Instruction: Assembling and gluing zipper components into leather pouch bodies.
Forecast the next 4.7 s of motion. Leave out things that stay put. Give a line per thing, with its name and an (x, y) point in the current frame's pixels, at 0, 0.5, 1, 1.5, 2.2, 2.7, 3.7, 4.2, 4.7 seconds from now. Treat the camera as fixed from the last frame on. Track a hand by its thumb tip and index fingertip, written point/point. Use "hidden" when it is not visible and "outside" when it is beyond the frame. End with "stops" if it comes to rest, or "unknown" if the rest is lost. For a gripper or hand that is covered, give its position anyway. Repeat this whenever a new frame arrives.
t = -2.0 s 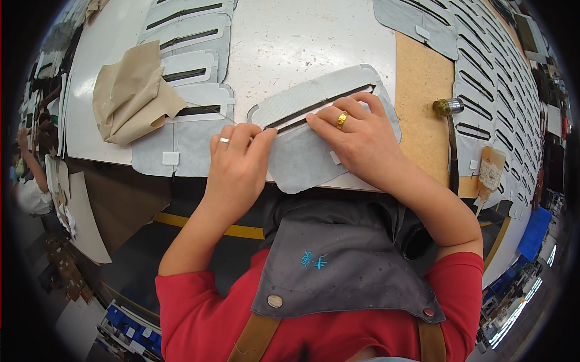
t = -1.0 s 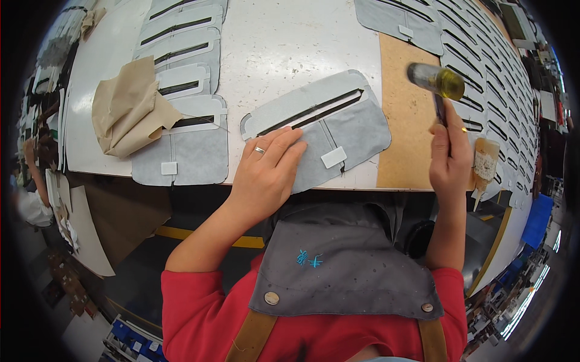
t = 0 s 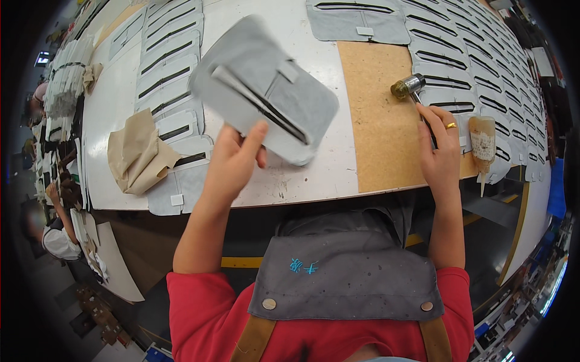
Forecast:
grey leather pouch panel with zipper slot: (265, 92) (282, 120) (283, 119) (284, 119) (285, 121) (285, 122) (286, 124) stops
left hand: (267, 126)/(270, 128) (313, 134)/(316, 119) (315, 132)/(326, 125) (309, 137)/(320, 122) (297, 148)/(313, 134) (287, 159)/(288, 141) (276, 171)/(291, 154) (276, 163)/(287, 148) (258, 175)/(260, 161)
right hand: (422, 125)/(421, 105) (349, 126)/(345, 116) (350, 128)/(343, 120) (335, 144)/(332, 127) (348, 138)/(337, 122) (309, 154)/(306, 140) (313, 158)/(303, 152) (349, 142)/(336, 125) (301, 165)/(288, 156)

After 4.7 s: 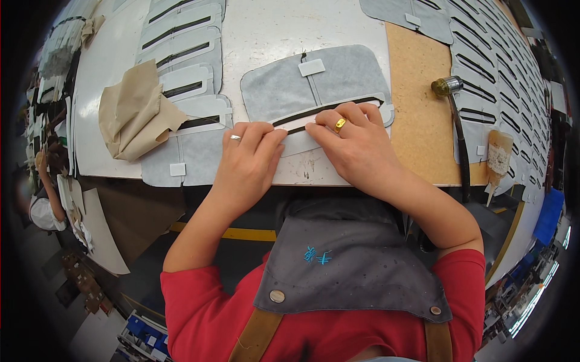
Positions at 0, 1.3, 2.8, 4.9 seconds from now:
mallet with yellow head and black handle: (458, 122) (410, 131) (448, 99) (448, 99)
glue squeeze bottle: (498, 156) (498, 156) (497, 154) (470, 126)
left hand: (278, 147)/(283, 132) (324, 152)/(340, 129) (336, 127)/(342, 113) (364, 122)/(363, 120)
right hand: (329, 144)/(317, 132) (421, 149)/(419, 112) (493, 158)/(499, 154) (470, 143)/(463, 109)

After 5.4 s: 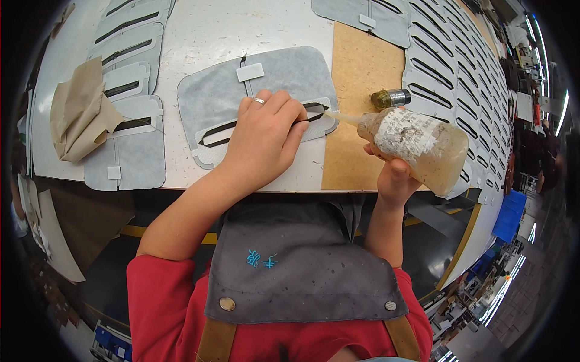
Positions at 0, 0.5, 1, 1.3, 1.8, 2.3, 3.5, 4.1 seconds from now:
grey leather pouch panel with zipper slot: (256, 105) (256, 105) (256, 105) (256, 105) (259, 100) (258, 97) (263, 149) (262, 150)
glue squeeze bottle: (417, 147) (432, 113) (414, 109) (409, 115) (475, 143) (443, 137) (414, 140) (429, 152)
left hand: (299, 125)/(297, 123) (299, 124)/(297, 123) (300, 126)/(298, 123) (300, 126)/(298, 123) (276, 101)/(282, 83) (218, 81)/(216, 73) (297, 150)/(300, 141) (295, 150)/(299, 140)
right hand: (389, 165)/(418, 120) (452, 133)/(425, 90) (402, 129)/(407, 90) (382, 135)/(413, 91) (492, 161)/(461, 119) (467, 150)/(432, 110) (397, 159)/(406, 129) (443, 169)/(413, 132)

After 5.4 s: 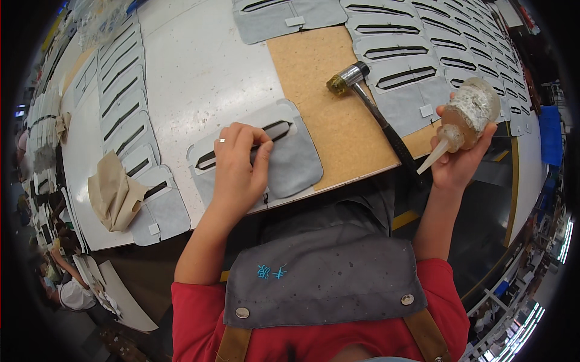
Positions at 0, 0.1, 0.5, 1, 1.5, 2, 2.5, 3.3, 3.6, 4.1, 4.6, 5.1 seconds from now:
grey leather pouch panel with zipper slot: (256, 156) (257, 114) (288, 32) stops
glue squeeze bottle: (469, 116) (482, 125) (485, 154) (445, 112) (454, 102) (454, 113) stops
grey leather pouch panel with zipper slot: (159, 207) (159, 207) (159, 207) (159, 207) (159, 207) (153, 215) (227, 182) (266, 168) (268, 169) (267, 172) (261, 179) (254, 181)
left hand: (268, 143)/(265, 139) (260, 105)/(257, 103) (303, 12)/(306, 12) (240, 66)/(242, 57) (162, 197)/(150, 184) (182, 191)/(173, 184) (231, 178)/(229, 161) (300, 168)/(300, 138) (301, 160)/(303, 131) (280, 151)/(280, 120) (219, 175)/(214, 154) (218, 174)/(217, 162)
right hand: (493, 129)/(456, 96) (505, 139)/(481, 110) (502, 167)/(488, 147) (444, 118)/(461, 99) (429, 108)/(427, 88) (286, 181)/(274, 160) (292, 143)/(288, 116) (310, 124)/(296, 103) (327, 135)/(325, 123) (325, 141)/(324, 135) (258, 191)/(236, 182) (258, 189)/(236, 181)

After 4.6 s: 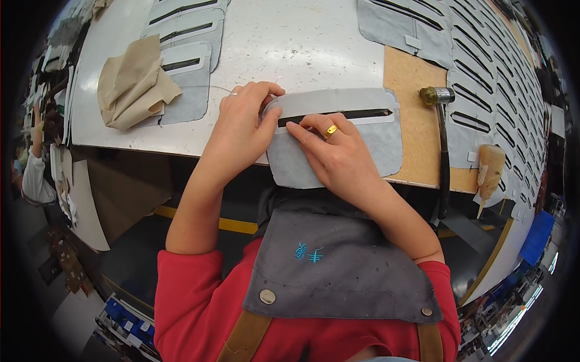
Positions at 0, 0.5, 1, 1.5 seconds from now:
grey leather pouch panel with zipper slot: (333, 138) (321, 133) (330, 131) (335, 139)
left hand: (273, 113)/(278, 89) (277, 111)/(281, 99) (274, 107)/(280, 94) (332, 142)/(343, 127)
right hand: (308, 148)/(293, 128) (308, 146)/(291, 127) (311, 144)/(282, 124) (353, 94)/(351, 77)

